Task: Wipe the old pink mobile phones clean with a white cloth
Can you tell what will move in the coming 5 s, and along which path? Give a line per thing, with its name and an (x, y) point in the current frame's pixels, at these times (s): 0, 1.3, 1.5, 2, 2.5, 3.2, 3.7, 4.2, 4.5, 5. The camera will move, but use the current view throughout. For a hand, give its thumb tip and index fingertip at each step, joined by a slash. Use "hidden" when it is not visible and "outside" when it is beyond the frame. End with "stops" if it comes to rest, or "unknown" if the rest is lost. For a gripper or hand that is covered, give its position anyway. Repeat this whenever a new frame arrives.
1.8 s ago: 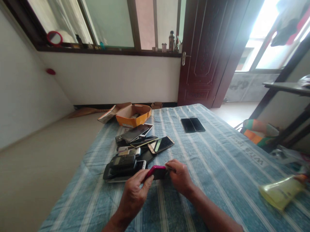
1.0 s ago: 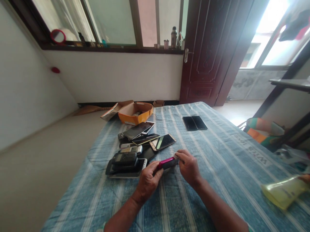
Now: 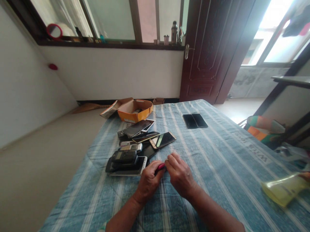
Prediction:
pink mobile phone: (162, 167) (166, 164) (166, 165) (162, 168) (166, 164) (170, 160) (174, 157) (175, 152) stops
small white cloth: hidden (176, 156) (177, 156) (177, 155) (177, 155) hidden hidden hidden (182, 150) (181, 151)
left hand: (164, 167)/(166, 165) (163, 168)/(166, 166) (163, 168)/(166, 166) (163, 168)/(167, 165) (163, 168)/(166, 166) (167, 165)/(169, 166) (174, 156)/(173, 160) (177, 152)/(178, 152) stops
right hand: (168, 165)/(164, 168) (181, 158)/(172, 154) (181, 158)/(172, 155) (169, 163)/(166, 168) (181, 158)/(172, 156) (181, 159)/(174, 160) (180, 157)/(173, 158) (185, 153)/(177, 149) stops

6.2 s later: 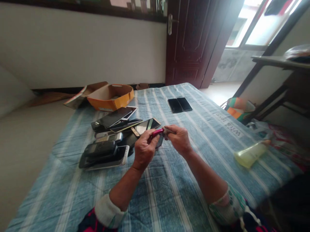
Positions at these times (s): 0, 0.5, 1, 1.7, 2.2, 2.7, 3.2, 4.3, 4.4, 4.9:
pink mobile phone: (157, 136) (157, 136) (157, 137) (151, 141) (149, 142) (148, 144) (147, 144) (149, 149) (149, 149) (152, 150)
small white cloth: (166, 132) (164, 132) (164, 139) (162, 138) (160, 137) (157, 139) (158, 140) (159, 143) (160, 139) (162, 140)
left hand: (159, 136)/(158, 132) (159, 137)/(158, 132) (159, 139)/(157, 134) (153, 143)/(151, 139) (148, 143)/(147, 139) (148, 145)/(148, 141) (145, 143)/(143, 141) (145, 153)/(146, 149) (146, 153)/(147, 148) (149, 155)/(150, 150)
right hand: (168, 134)/(160, 129) (166, 133)/(158, 132) (165, 140)/(158, 139) (162, 143)/(154, 143) (164, 140)/(157, 137) (160, 143)/(151, 141) (164, 143)/(153, 141) (165, 145)/(155, 142) (165, 143)/(156, 140) (168, 142)/(158, 141)

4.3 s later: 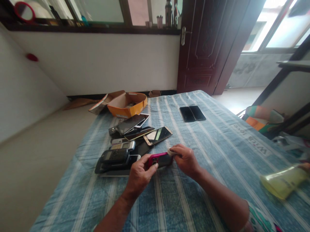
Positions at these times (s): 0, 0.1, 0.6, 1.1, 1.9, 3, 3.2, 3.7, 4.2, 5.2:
pink mobile phone: (161, 159) (162, 159) (164, 160) (165, 158) (164, 157) (159, 163) (162, 160) (159, 166) (161, 162) (161, 161)
small white cloth: (171, 153) (173, 149) (175, 150) (178, 148) (177, 148) (169, 145) (167, 145) (165, 148) stops
left hand: (157, 163)/(158, 158) (159, 164)/(159, 158) (161, 166)/(162, 160) (163, 165)/(162, 160) (163, 163)/(161, 160) (160, 160)/(163, 159) (159, 159)/(162, 158) (157, 158)/(160, 157) (156, 160)/(159, 156) (162, 173)/(159, 155)
right hand: (177, 155)/(167, 152) (178, 154)/(169, 150) (181, 153)/(171, 151) (181, 152)/(173, 149) (180, 151)/(173, 150) (162, 159)/(161, 161) (168, 152)/(164, 153) (161, 163)/(158, 160) (164, 154)/(164, 153) (169, 154)/(167, 154)

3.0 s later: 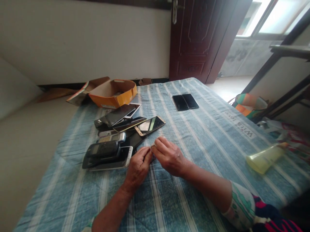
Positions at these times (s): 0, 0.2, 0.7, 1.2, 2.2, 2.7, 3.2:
small white cloth: (161, 136) (160, 135) (158, 138) (156, 141) (159, 140) (162, 148) (157, 149)
left hand: (153, 151)/(156, 149) (152, 150)/(155, 149) (149, 149)/(153, 148) (149, 151)/(152, 147) (155, 163)/(151, 146) (154, 162)/(153, 147) (152, 161)/(150, 147)
right hand: (155, 150)/(153, 152) (161, 143)/(157, 144) (154, 154)/(151, 151) (157, 145)/(156, 144) (162, 144)/(159, 145) (165, 154)/(161, 153) (162, 153)/(158, 156)

